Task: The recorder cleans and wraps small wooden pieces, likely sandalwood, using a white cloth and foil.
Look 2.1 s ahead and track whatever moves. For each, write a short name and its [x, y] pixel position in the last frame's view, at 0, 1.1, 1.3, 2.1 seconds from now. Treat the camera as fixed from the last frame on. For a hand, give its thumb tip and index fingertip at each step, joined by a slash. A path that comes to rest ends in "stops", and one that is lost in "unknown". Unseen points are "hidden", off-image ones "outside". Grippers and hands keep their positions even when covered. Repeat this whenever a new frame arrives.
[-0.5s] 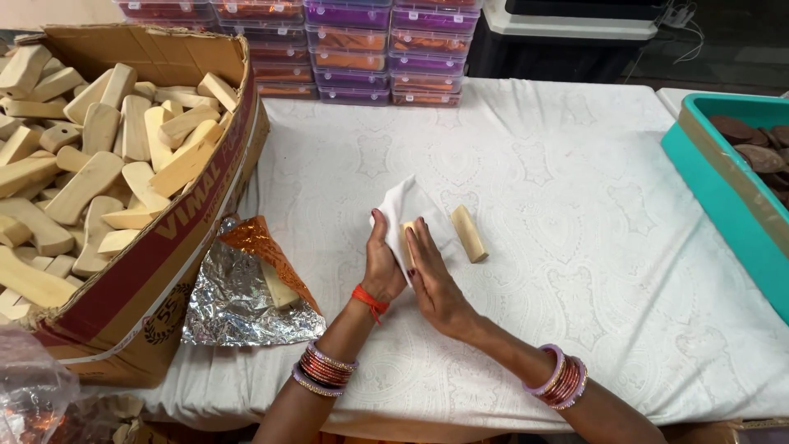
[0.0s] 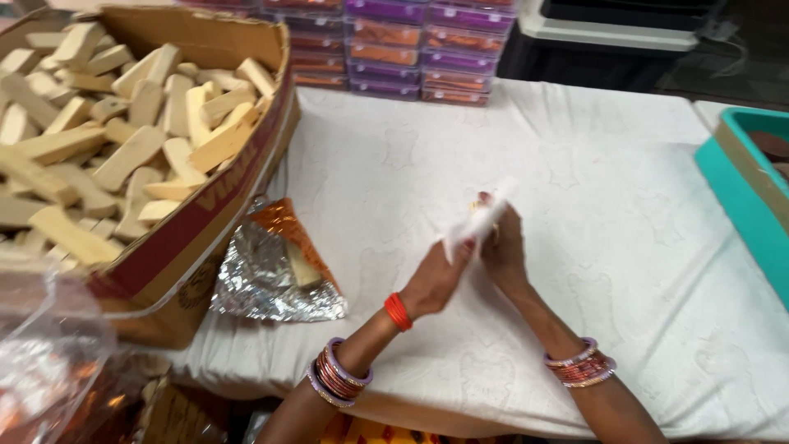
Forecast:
white cloth: [481, 220] [469, 277] [469, 277] [439, 272]
small pale wooden block: [485, 216] [445, 231] stops
silver and orange foil sheet: [274, 269] [273, 265] [272, 264] [344, 204]
small pale wooden block: [302, 263] [295, 239] [295, 236] [399, 175]
left hand: [461, 231]/[464, 195] [459, 322]/[469, 284] [453, 320]/[466, 284] [411, 287]/[420, 266]
right hand: [485, 223]/[481, 195] [312, 277]/[293, 242] [321, 269]/[301, 230] [402, 192]/[413, 178]

